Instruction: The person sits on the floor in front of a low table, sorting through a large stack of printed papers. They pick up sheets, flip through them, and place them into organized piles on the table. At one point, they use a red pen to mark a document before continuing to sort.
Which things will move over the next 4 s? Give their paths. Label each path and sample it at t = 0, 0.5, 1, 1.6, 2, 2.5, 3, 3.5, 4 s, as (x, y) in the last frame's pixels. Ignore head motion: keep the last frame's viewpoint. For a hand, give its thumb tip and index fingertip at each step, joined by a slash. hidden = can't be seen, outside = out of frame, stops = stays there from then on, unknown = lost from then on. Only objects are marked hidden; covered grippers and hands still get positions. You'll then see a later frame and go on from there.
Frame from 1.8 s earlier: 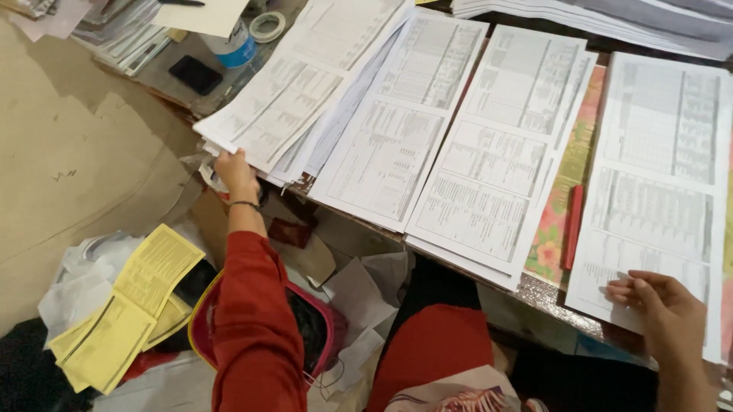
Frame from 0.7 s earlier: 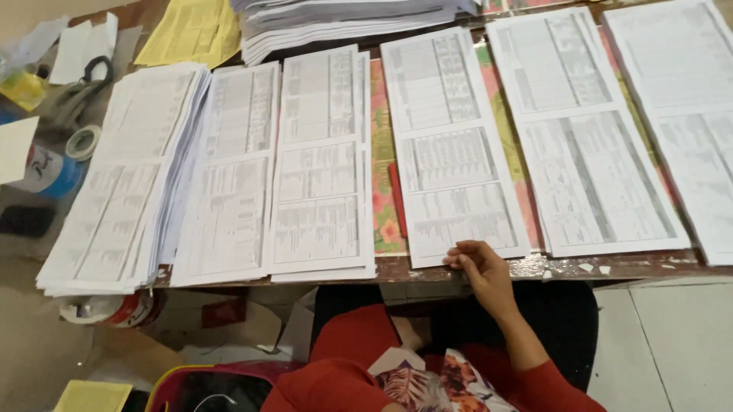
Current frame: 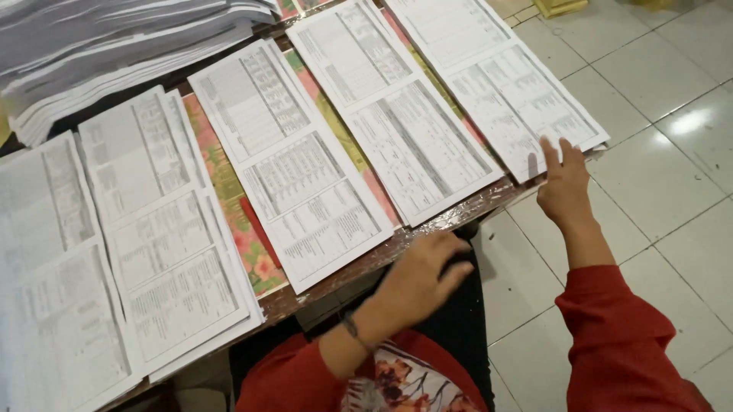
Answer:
set of printed sheets: (481, 59) (481, 59) (473, 66) (413, 95) (372, 115) (306, 136) (307, 136) (305, 139) (281, 105)
left hand: (468, 270)/(471, 255) (426, 232)/(417, 214) (424, 227)/(418, 216) (363, 236)/(353, 216) (321, 286)/(310, 278) (325, 286)/(315, 269) (330, 280)/(321, 265) (302, 265)/(301, 259) (196, 348)/(178, 343)
right hand: (546, 181)/(543, 143) (534, 184)/(527, 167) (531, 127)/(522, 131) (473, 162)/(470, 137) (362, 204)/(360, 212) (338, 228)/(326, 232) (331, 253)/(324, 254) (334, 250)/(333, 251) (269, 183)/(242, 184)

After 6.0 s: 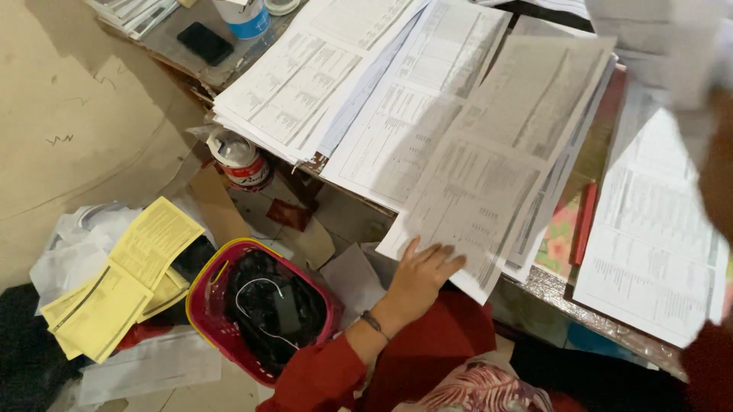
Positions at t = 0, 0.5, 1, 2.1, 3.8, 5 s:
red pen: (584, 224) (584, 224) (584, 224) (584, 224) (584, 224) (576, 212)
set of printed sheets: (664, 51) (556, 169) (512, 177) (542, 159) (434, 106) (327, 34)
left hand: (446, 266)/(463, 257) (398, 264)/(398, 264) (420, 251)/(416, 247) (333, 140)/(290, 155) (279, 159)/(283, 150) (270, 129)/(269, 123)
right hand: (676, 152)/(659, 113) (475, 249)/(452, 239) (449, 281)/(442, 227) outside (672, 239)/(663, 234) (578, 227)/(585, 225)

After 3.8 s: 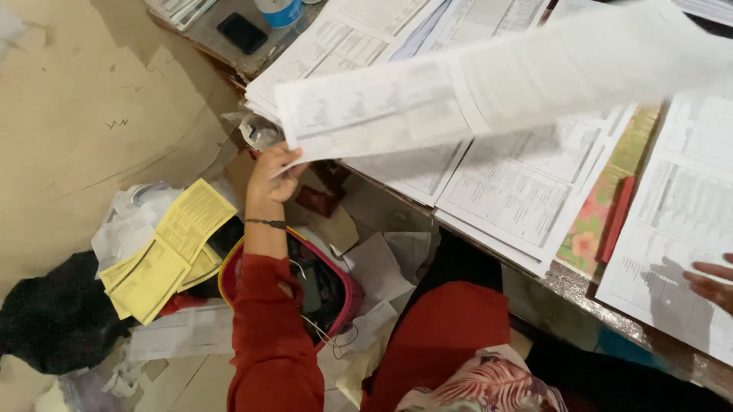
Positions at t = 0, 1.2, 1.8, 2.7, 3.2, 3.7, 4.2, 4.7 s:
red pen: (617, 220) (639, 211) outside outside outside outside outside outside
set of printed sheets: (464, 97) (355, 25) (357, 35) stops
left hand: (304, 149)/(309, 141) (299, 120)/(298, 114) (312, 136)/(304, 116) (524, 190)/(526, 184) (530, 192)/(536, 182) stops
right hand: (731, 251)/(722, 245) (619, 232)/(627, 230) outside (709, 220)/(705, 206) outside outside outside outside

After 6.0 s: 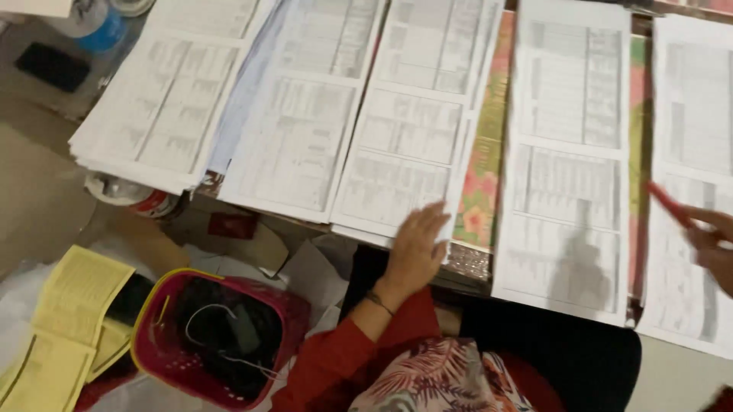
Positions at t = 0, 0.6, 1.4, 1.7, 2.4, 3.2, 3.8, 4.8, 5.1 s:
red pen: hidden (420, 175) (427, 151) (334, 100) (309, 159) (480, 178) stops
left hand: (445, 244)/(451, 219) (413, 259)/(420, 266) (415, 257)/(418, 250) (420, 261)/(425, 255) (416, 260)/(413, 260) (424, 258)/(425, 256) (625, 303)/(625, 295) (646, 289)/(648, 289) (669, 272)/(677, 269)

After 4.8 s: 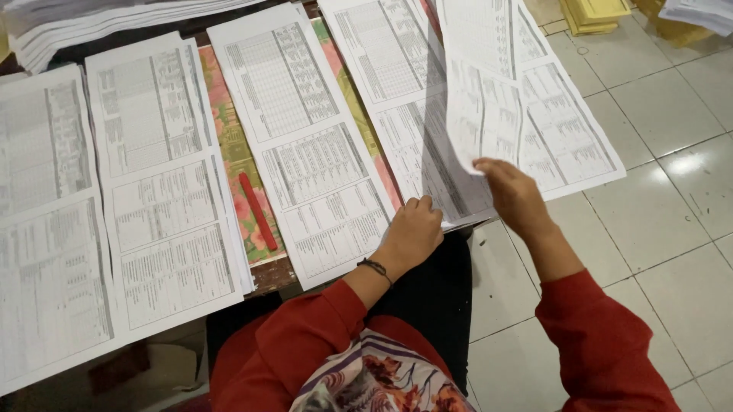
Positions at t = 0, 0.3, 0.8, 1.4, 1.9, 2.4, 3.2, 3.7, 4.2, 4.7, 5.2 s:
set of printed sheets: (487, 78) (437, 94) (382, 109) (275, 152) (159, 159) (111, 211) (183, 165) (203, 156) (172, 189) (133, 230) (104, 267)
left hand: (430, 225)/(429, 225) (425, 208)/(430, 201) (337, 282)/(331, 261) (316, 252)/(314, 245) (183, 333)/(160, 321) (99, 346)/(64, 332) (77, 365)/(65, 357) (67, 357)/(65, 325) (86, 351)/(84, 325) (123, 404)/(72, 405) (115, 381)/(123, 364)
right hand: (486, 175)/(475, 171) (462, 205)/(456, 202) (398, 191)/(392, 196) (358, 243)/(351, 237) (212, 204)/(192, 206) (180, 265)/(192, 266) (236, 186)/(234, 176) (246, 168)/(242, 155) unknown

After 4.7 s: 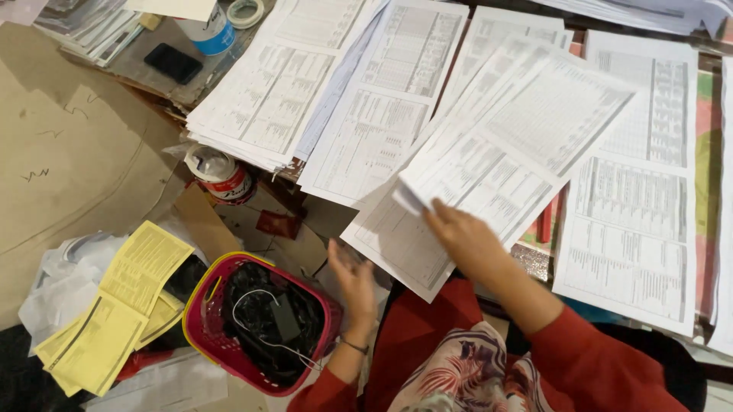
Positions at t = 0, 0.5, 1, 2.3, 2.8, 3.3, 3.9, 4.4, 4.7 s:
set of printed sheets: (518, 154) (483, 167) (450, 221) (495, 216) (499, 216) (400, 63) (291, 46) (330, 40) hidden
left hand: (368, 263)/(347, 238) (388, 246)/(385, 237) (287, 238)/(297, 228) (355, 169)/(357, 156) (355, 194)/(367, 182) (260, 158)/(258, 144) (236, 141)/(234, 123) (286, 134)/(289, 114) (605, 212)/(604, 211)
right hand: (449, 225)/(424, 214) (409, 255)/(403, 210) (687, 197)/(687, 189) (685, 246)/(709, 278) unknown

